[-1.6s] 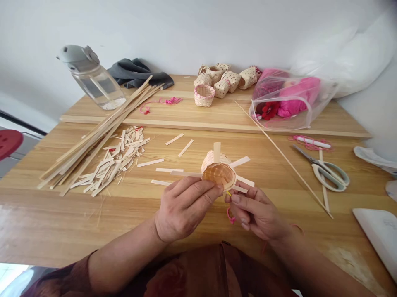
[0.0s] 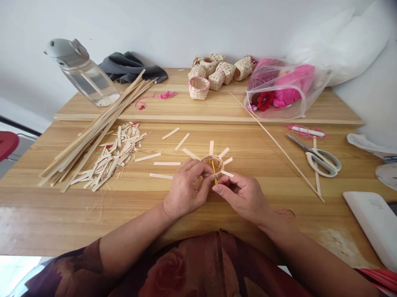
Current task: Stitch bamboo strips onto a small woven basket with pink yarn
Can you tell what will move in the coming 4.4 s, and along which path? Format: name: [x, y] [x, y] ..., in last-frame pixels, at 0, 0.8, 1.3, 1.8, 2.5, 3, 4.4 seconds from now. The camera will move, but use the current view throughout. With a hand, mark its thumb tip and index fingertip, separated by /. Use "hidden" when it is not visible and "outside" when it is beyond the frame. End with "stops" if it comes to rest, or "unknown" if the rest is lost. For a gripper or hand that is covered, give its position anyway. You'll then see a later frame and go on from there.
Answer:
small woven bamboo basket with protruding strips: [212, 166] [223, 181] [215, 181] [213, 184] [210, 178] [210, 176] [210, 174]
yellow plastic needle: [215, 172] [227, 163] [342, 70] hidden [206, 200] [203, 199] [223, 191]
pink yarn strand: [285, 212] [225, 184] [244, 154] [314, 113] [232, 169] [230, 167] [220, 182]
left hand: [212, 176]/[212, 178] [217, 189]/[217, 192] [214, 184]/[211, 185] [211, 183]/[209, 183] [212, 177]/[206, 177] [212, 178]/[207, 178] [213, 174]/[208, 176]
right hand: [217, 184]/[220, 187] [228, 157]/[227, 161] [337, 64]/[327, 91] unknown

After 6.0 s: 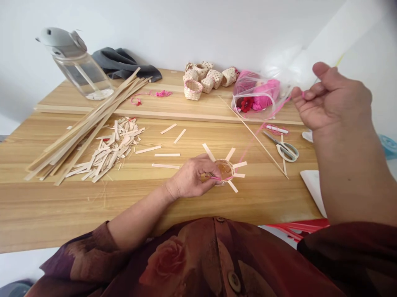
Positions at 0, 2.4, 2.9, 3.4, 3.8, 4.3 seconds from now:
small woven bamboo basket with protruding strips: [223, 172] [219, 166] [208, 155] [199, 138] [207, 141] [210, 142]
yellow plastic needle: [338, 64] hidden hidden [226, 187] [205, 153] [206, 152]
pink yarn strand: [267, 122] hidden hidden [208, 233] [195, 159] [196, 169]
left hand: [220, 179]/[221, 184] [218, 172]/[220, 174] [210, 161]/[211, 163] [193, 137]/[192, 142] [200, 144]/[197, 147] [202, 146]/[199, 149]

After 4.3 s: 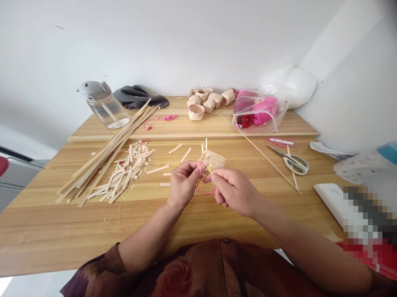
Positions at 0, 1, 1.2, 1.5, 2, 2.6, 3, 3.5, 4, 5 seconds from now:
small woven bamboo basket with protruding strips: [213, 162] [211, 161] [214, 166] [216, 169] [223, 178] [223, 195] [224, 209] [223, 225] [225, 229] [228, 232]
yellow plastic needle: [210, 172] [217, 179] [215, 173] [218, 171] [226, 165] [253, 139] [264, 129] [233, 201] [235, 205] [235, 177]
pink yarn strand: [202, 188] [212, 190] [216, 195] [217, 200] [223, 184] [239, 171] [245, 167] [230, 214] [228, 188] [236, 204]
left hand: [206, 166]/[204, 168] [210, 176]/[213, 176] [214, 179]/[216, 180] [216, 184]/[220, 185] [219, 188]/[222, 192] [221, 196]/[221, 199] [226, 207]/[221, 208] [228, 219]/[227, 220] [229, 221]/[227, 224] [231, 229]/[228, 229]
right hand: [212, 176]/[206, 185] [215, 186]/[215, 195] [235, 175]/[233, 173] [223, 173]/[224, 175] [226, 154]/[228, 160] unknown

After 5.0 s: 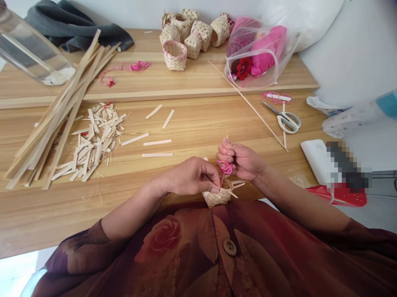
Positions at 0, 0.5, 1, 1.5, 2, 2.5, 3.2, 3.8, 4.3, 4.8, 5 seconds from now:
small woven bamboo basket with protruding strips: [217, 195] [216, 193] [206, 150] [202, 133] [204, 126] [199, 126] [201, 127] [209, 137] [214, 160] [213, 181] [213, 187]
yellow plastic needle: [226, 140] [223, 138] [215, 189] [202, 176] [208, 141] [207, 141] [205, 141] [230, 130] [268, 115] [296, 79] [266, 104]
pink yarn strand: [226, 168] [221, 164] [216, 166] [194, 167] [198, 169] [202, 169] [213, 168] [212, 170] [239, 145] [252, 136] [242, 143]
left hand: [220, 191]/[217, 192] [219, 190]/[215, 190] [206, 147]/[202, 150] [200, 133]/[195, 136] [200, 133]/[195, 135] [203, 139]/[199, 139] [202, 149]/[207, 144] [212, 161]/[214, 160] [213, 166]/[212, 169] [216, 182]/[213, 180] [217, 185]/[213, 184]
right hand: [222, 137]/[231, 154] [215, 132]/[225, 150] [209, 189]/[222, 193] [199, 176]/[202, 177] [209, 147]/[201, 156] [205, 144]/[201, 158] [220, 150]/[218, 146] [217, 139]/[215, 147] [260, 126]/[254, 131] [281, 93]/[298, 96] [263, 109]/[269, 112]

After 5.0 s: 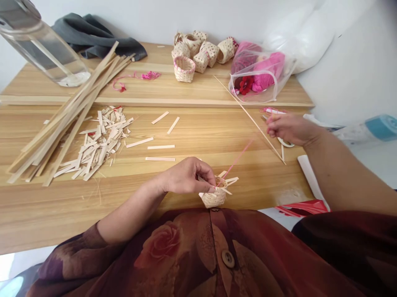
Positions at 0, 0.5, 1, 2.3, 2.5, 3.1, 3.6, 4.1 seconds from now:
small woven bamboo basket with protruding strips: [213, 195] [214, 199] [218, 201] [218, 203] [217, 203] [217, 204] [212, 178] [209, 166]
yellow plastic needle: [266, 119] [226, 175] [228, 164] [214, 152] [214, 152] [204, 151] [194, 231] [187, 222]
pink yarn strand: [242, 153] [217, 156] [223, 181] [215, 184] [215, 184] [219, 182] [205, 178] [197, 170]
left hand: [218, 193]/[213, 192] [219, 196]/[217, 195] [222, 199]/[218, 198] [215, 200]/[218, 200] [216, 199]/[217, 198] [218, 203]/[217, 201] [209, 185]/[208, 187] [206, 174]/[201, 176]
right hand: [263, 123]/[269, 126] [222, 190]/[213, 190] [223, 172]/[231, 183] [210, 153]/[216, 164] [210, 153]/[216, 164] [193, 161]/[201, 175] [192, 220]/[196, 229] [188, 214]/[196, 214]

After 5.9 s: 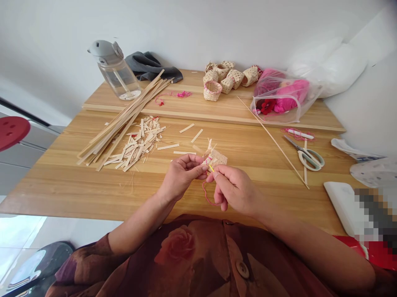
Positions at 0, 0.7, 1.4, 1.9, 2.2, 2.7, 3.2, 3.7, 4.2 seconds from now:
small woven bamboo basket with protruding strips: [215, 160] [204, 155] [211, 156] [208, 161] [210, 163] [217, 170] [213, 168] stops
yellow plastic needle: [212, 168] [211, 171] [216, 173] [211, 170] [212, 179] [218, 191] [215, 191] [216, 188] [214, 184]
pink yarn strand: [205, 192] [204, 189] [208, 201] [214, 195] [210, 195] [212, 201] [211, 203] [214, 203] [218, 203]
left hand: [210, 166]/[204, 164] [208, 167]/[204, 167] [207, 181]/[213, 177] [209, 175]/[212, 174] [211, 178]/[213, 179] [216, 184]/[216, 187] [211, 180]/[214, 181] [209, 174]/[204, 172] [211, 174]/[204, 171]
right hand: [214, 173]/[209, 183] [213, 174]/[209, 185] [214, 173]/[213, 186] [211, 180]/[211, 182] [226, 170]/[220, 164] [227, 161]/[223, 165] [224, 197]/[236, 205] [212, 186]/[218, 195] [211, 185]/[216, 192]

